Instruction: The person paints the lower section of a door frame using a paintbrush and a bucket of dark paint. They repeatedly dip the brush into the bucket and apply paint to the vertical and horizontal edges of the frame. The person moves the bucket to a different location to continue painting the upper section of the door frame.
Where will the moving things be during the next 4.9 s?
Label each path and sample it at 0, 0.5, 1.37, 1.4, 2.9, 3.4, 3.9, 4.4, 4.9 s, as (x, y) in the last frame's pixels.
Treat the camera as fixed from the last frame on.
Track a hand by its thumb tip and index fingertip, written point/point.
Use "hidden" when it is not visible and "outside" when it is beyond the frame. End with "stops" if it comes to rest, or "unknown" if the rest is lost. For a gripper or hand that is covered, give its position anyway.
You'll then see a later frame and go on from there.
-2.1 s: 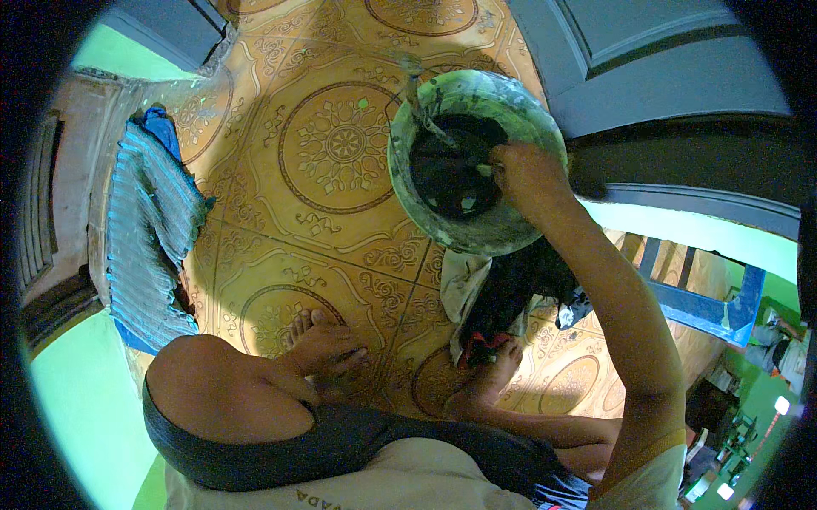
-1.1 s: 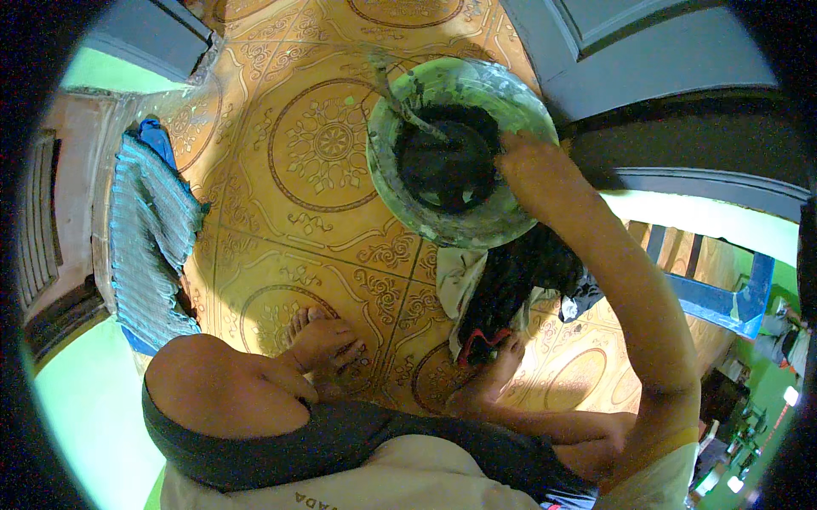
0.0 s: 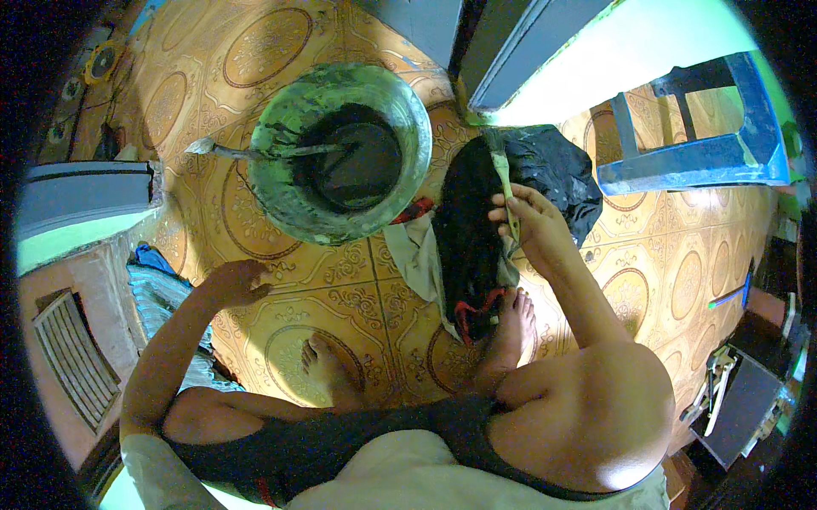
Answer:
paintbrush with pale handle: (500, 166) (497, 152) (505, 138) (504, 140) (504, 137) (505, 137) (509, 133) (511, 128) (491, 149)
right hand: (511, 195)/(501, 188) (504, 166)/(495, 161) (509, 158)/(500, 151) (508, 161)/(500, 155) (508, 155)/(503, 147) (511, 156)/(504, 149) (515, 155)/(507, 147) (519, 152)/(510, 143) (497, 162)/(490, 158)

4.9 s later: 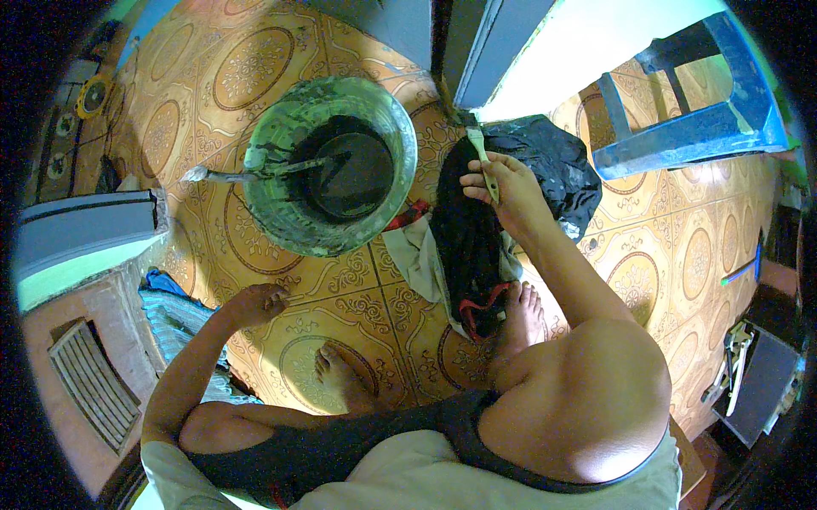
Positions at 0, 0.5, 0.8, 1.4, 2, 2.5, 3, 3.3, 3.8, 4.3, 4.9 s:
paintbrush with pale handle: (479, 145) (474, 148) (469, 132) (462, 143) (467, 136) (463, 134) (465, 134) (488, 97) (478, 149) (480, 129) (480, 141)
right hand: (486, 158)/(479, 154) (480, 161)/(475, 157) (480, 157)/(475, 151) (467, 159)/(459, 157) (466, 156)/(463, 153) (462, 155)/(464, 151) (465, 155)/(464, 152) (485, 135)/(483, 129) (478, 170)/(480, 163) (481, 150)/(481, 143) (485, 164)/(485, 158)

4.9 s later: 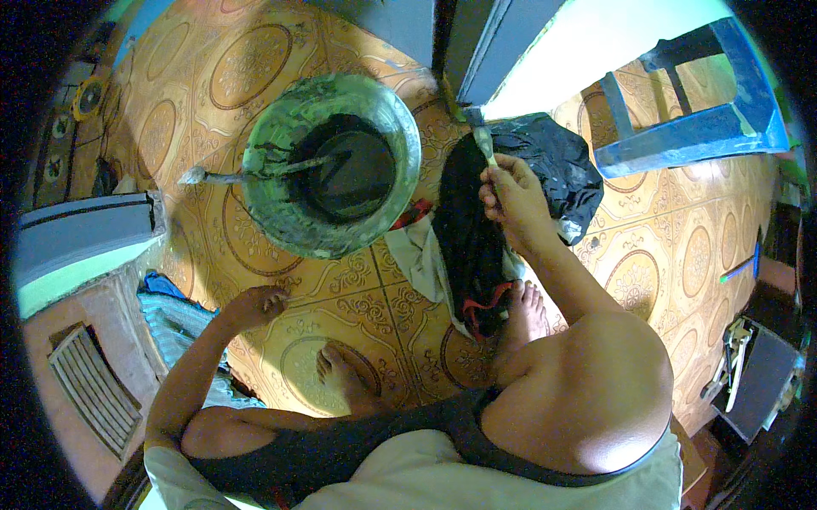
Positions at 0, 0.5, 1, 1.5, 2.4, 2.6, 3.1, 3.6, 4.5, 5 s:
paintbrush with pale handle: (484, 140) (493, 137) (506, 119) (526, 98) (615, 30) hidden (550, 68) (536, 95) (560, 81) (553, 46)
left hand: (283, 309)/(285, 295) (282, 306)/(282, 296) (284, 307)/(284, 296) (282, 306)/(284, 293) (289, 302)/(287, 295) (289, 297)/(289, 292) (290, 298)/(290, 294) (291, 296)/(292, 288) (290, 293)/(294, 280) (289, 297)/(293, 277)
right hand: (489, 163)/(488, 157) (496, 161)/(494, 154) (504, 154)/(504, 147) (540, 122)/(533, 117) (659, 87)/(629, 64) (743, 83)/(700, 31) (573, 120)/(556, 107) (556, 131)/(540, 132) (590, 118)/(566, 122) (563, 89)/(545, 95)

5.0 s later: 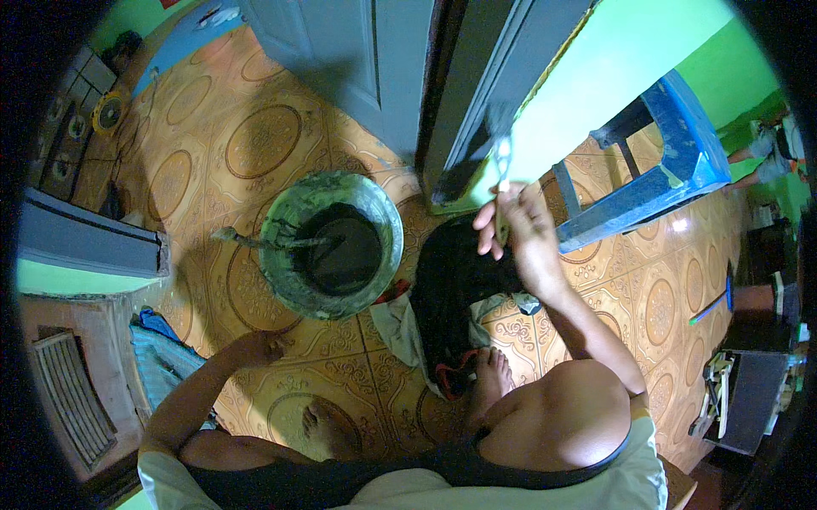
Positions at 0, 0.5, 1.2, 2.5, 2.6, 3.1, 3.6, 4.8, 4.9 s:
paintbrush with pale handle: (503, 158) (520, 170) (500, 165) (461, 258) (463, 254) (443, 234) (448, 221) (455, 215) (448, 222)
left hand: (282, 354)/(286, 338) (286, 352)/(287, 347) (284, 355)/(283, 348) (281, 357)/(287, 344) (285, 357)/(287, 348) (279, 364)/(283, 353) stops
right hand: (508, 191)/(496, 196) (521, 222)/(518, 214) (508, 215)/(519, 177) (471, 275)/(472, 273) (472, 268)/(471, 268) (449, 249)/(455, 246) (451, 234)/(460, 230) stops

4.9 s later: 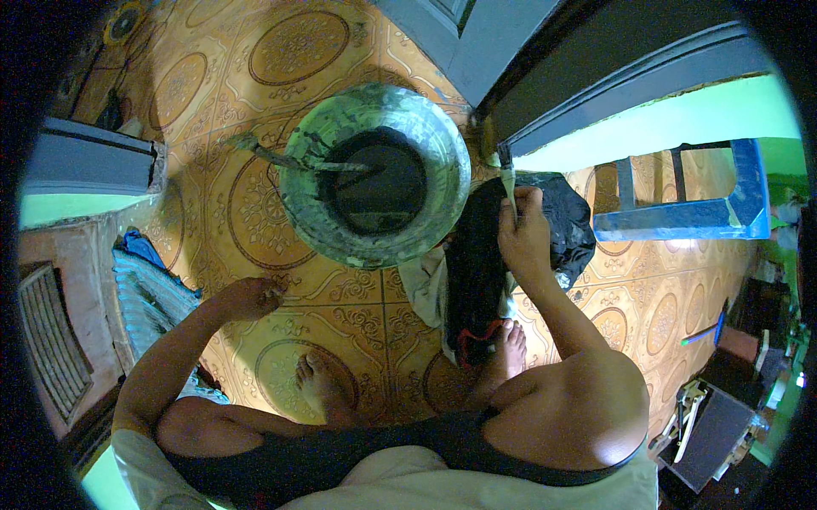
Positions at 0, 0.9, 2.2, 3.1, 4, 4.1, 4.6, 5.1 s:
paintbrush with pale handle: (508, 180) (576, 148) (524, 237) (619, 241) (528, 234) (533, 256) hidden hidden
green paint bucket: (375, 176) (375, 176) (375, 176) (376, 172) (255, 188) (184, 194) hidden hidden
left hand: (275, 304)/(279, 291) (275, 304)/(277, 292) (272, 224)/(283, 227) (285, 192)/(302, 202) (164, 254)/(180, 254) (122, 295)/(137, 296) unknown
right hand: (509, 199)/(520, 195) (564, 183)/(578, 171) (531, 261)/(537, 255) (639, 294)/(636, 272) (540, 255)/(554, 238) (535, 279)/(551, 250) unknown

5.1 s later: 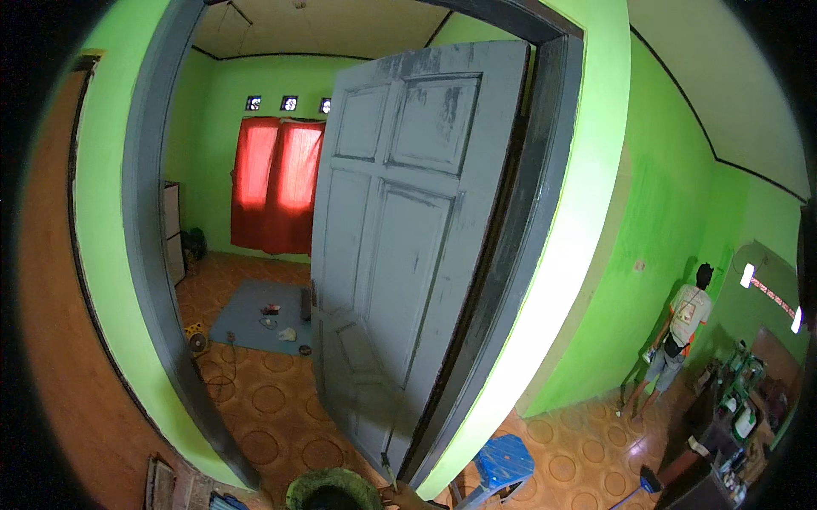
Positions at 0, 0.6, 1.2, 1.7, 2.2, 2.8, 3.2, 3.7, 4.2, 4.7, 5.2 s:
paintbrush with pale handle: (389, 473) (374, 465) (356, 454) (353, 451) (354, 459) (361, 453) (365, 451) (376, 455) (378, 453) (363, 435) (340, 426)
green paint bucket: (332, 492) (326, 496) (340, 502) (347, 485) (367, 491) (384, 492) (387, 494) (391, 495) (389, 492) (353, 481) (311, 470)
left hand: outside outside outside outside outside outside outside outside (295, 508)/outside outside outside
right hand: (378, 489)/(385, 475) (363, 476)/(364, 473) (362, 478)/(362, 471) (362, 468)/(361, 461) (365, 475)/(365, 466) (381, 473)/(373, 467) (382, 472)/(378, 464) (386, 472)/(379, 465) (387, 471)/(383, 462) (369, 457)/(365, 452) (339, 448)/(342, 443)

